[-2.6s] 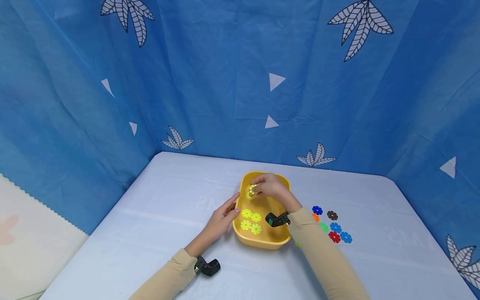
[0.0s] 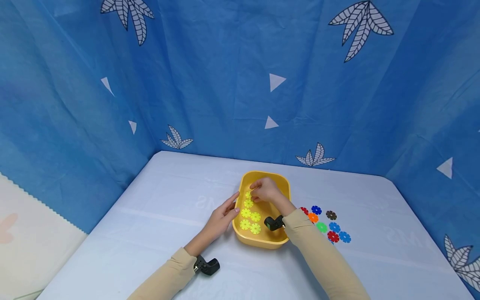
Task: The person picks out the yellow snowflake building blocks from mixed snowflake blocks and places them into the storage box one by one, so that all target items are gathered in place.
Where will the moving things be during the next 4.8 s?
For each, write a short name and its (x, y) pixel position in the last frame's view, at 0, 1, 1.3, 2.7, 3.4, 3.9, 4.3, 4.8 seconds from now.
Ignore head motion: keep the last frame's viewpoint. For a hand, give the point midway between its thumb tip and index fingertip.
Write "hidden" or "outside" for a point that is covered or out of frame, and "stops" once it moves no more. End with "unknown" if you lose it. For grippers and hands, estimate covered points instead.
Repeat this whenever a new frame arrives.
right hand: (249, 193) (262, 184) (278, 180) (335, 230) (334, 246) (330, 255) (326, 259) (325, 259)

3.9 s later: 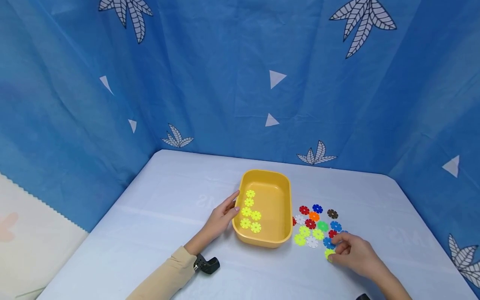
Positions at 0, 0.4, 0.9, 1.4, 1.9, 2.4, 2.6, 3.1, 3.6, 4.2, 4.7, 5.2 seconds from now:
yellow snowflake block: (330, 254) (328, 254) (326, 254) (325, 253) (324, 252) (327, 251) (327, 251) (328, 252) (327, 252) (335, 241) (339, 240) (339, 240)
right hand: (331, 254) (327, 258) (326, 258) (324, 255) (322, 253) (325, 251) (326, 253) (326, 255) (325, 255) (334, 241) (338, 237) (338, 237)

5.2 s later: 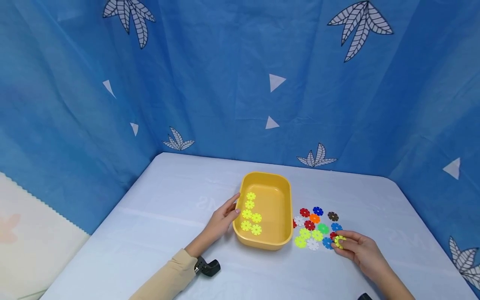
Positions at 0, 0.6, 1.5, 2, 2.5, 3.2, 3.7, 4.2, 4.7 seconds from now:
yellow snowflake block: (340, 242) (337, 217) (302, 188) (277, 188) (260, 191) (260, 203) stops
right hand: (338, 239) (336, 215) (300, 185) (275, 185) (258, 189) (256, 201) stops

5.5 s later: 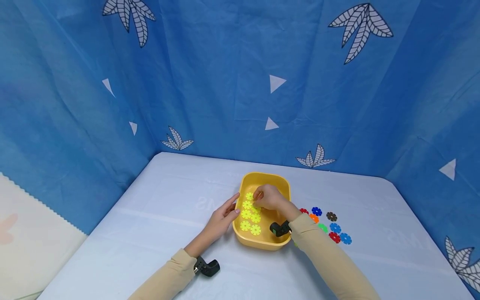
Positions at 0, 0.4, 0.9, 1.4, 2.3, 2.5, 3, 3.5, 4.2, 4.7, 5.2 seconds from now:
right hand: (253, 204) (252, 202) (269, 192) (296, 193) (319, 222) (319, 227) (317, 230) (314, 234) (313, 240) stops

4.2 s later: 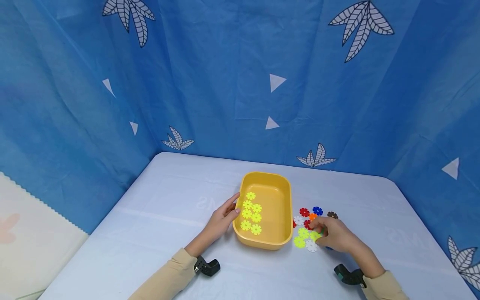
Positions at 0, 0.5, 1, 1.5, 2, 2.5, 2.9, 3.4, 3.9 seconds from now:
yellow snowflake block: (316, 236) (315, 236) (315, 234) (315, 236) (314, 236) (315, 236) (318, 230) (323, 225) (323, 224)
right hand: (314, 239) (315, 239) (313, 238) (313, 239) (313, 240) (315, 241) (316, 231) (323, 225) (323, 224)

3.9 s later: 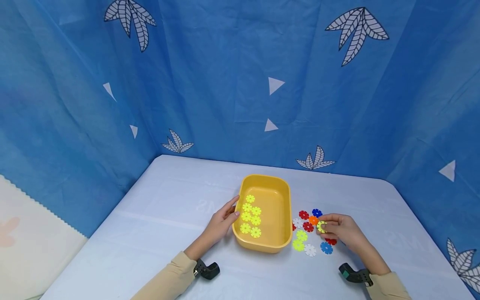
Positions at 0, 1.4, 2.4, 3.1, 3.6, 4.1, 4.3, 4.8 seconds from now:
yellow snowflake block: (322, 227) (311, 205) (272, 187) (259, 192) (256, 198) (258, 199) (258, 200) (255, 204)
right hand: (322, 226) (311, 204) (273, 183) (260, 191) (257, 198) (258, 198) (257, 200) (256, 203)

